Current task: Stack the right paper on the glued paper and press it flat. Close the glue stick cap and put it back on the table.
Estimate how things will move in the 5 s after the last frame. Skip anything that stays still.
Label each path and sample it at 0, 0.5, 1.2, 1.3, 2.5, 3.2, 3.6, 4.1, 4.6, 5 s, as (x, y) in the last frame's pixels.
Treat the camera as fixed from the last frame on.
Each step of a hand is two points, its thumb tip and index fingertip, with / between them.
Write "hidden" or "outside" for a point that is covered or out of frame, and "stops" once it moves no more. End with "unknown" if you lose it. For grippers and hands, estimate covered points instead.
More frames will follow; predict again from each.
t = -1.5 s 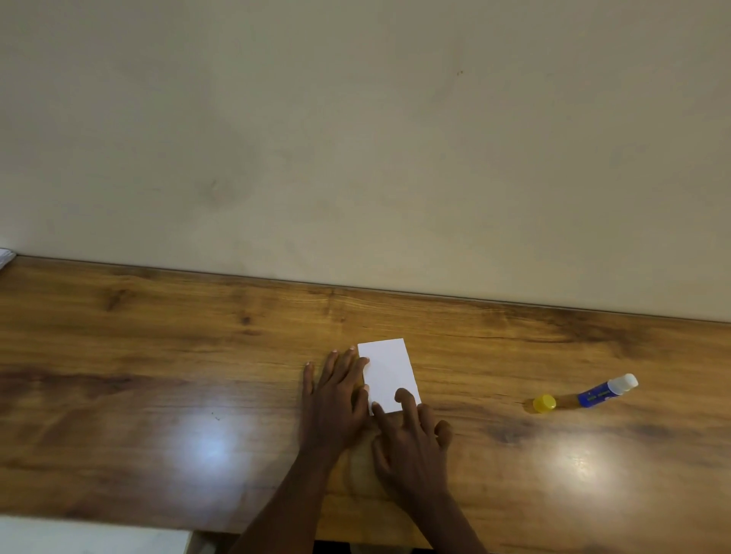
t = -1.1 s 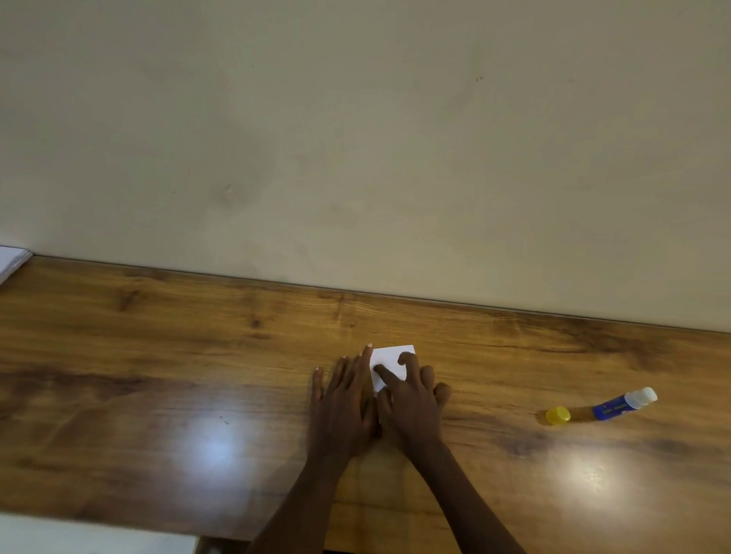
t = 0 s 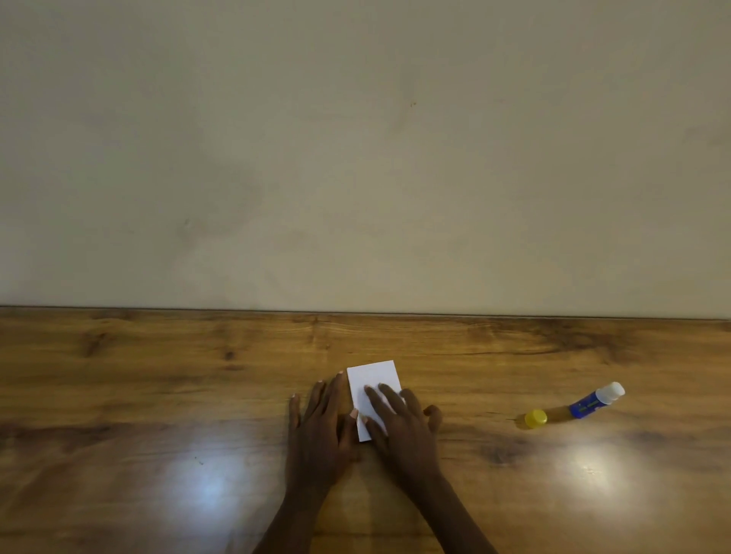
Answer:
white glued paper stack: (377, 399) (404, 368) stops
blue glue stick: (595, 401) (595, 401) (595, 401) (595, 401) (599, 91) hidden hidden hidden hidden hidden
left hand: (351, 407)/(336, 368) (346, 406)/(334, 369) (544, 432)/(514, 365) (554, 428)/(527, 364) outside/(617, 30) unknown
right hand: (367, 413)/(372, 380) (399, 374)/(398, 354) (601, 387)/(657, 358) (581, 403)/(620, 371) (547, 71)/(525, 115) unknown

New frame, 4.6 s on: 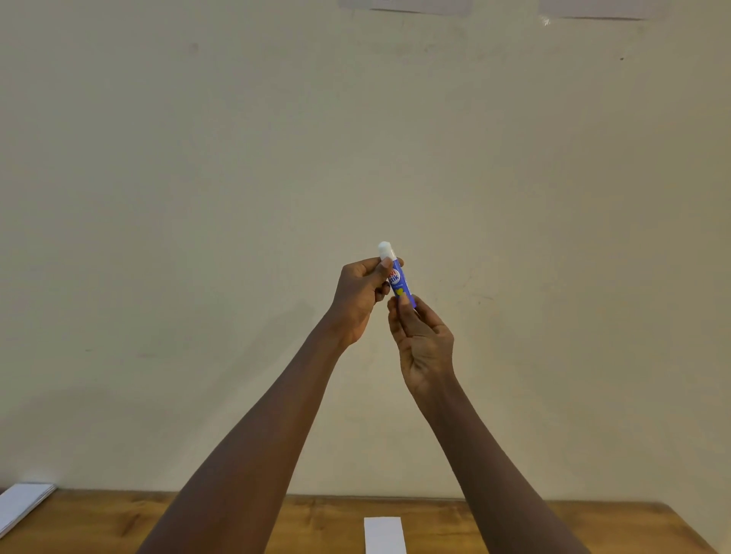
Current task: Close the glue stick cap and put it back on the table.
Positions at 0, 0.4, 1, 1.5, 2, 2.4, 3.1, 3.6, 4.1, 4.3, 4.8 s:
blue glue stick: (397, 279) (397, 274) (393, 270) (393, 279) (397, 282) (395, 287) (392, 286) (400, 290) (392, 299) (394, 304) (396, 303)
yellow glue stick cap: hidden hidden hidden hidden hidden hidden hidden (372, 290) (380, 265) (385, 276) (392, 279)
left hand: (388, 258)/(402, 266) (388, 253)/(402, 263) (385, 248)/(399, 258) (382, 256)/(396, 262) (390, 256)/(403, 268) (387, 262)/(392, 277) (386, 261)/(398, 270) (372, 263)/(384, 258) (374, 253)/(387, 243) (383, 260)/(395, 251) (388, 264)/(392, 249)
right hand: (407, 295)/(398, 295) (402, 290)/(397, 291) (404, 287)/(392, 289) (398, 296)/(403, 294) (416, 290)/(385, 313) (390, 306)/(400, 301) (400, 299)/(386, 303) (403, 307)/(404, 308) (397, 318)/(400, 316) (400, 321)/(400, 318) (400, 324)/(401, 319)

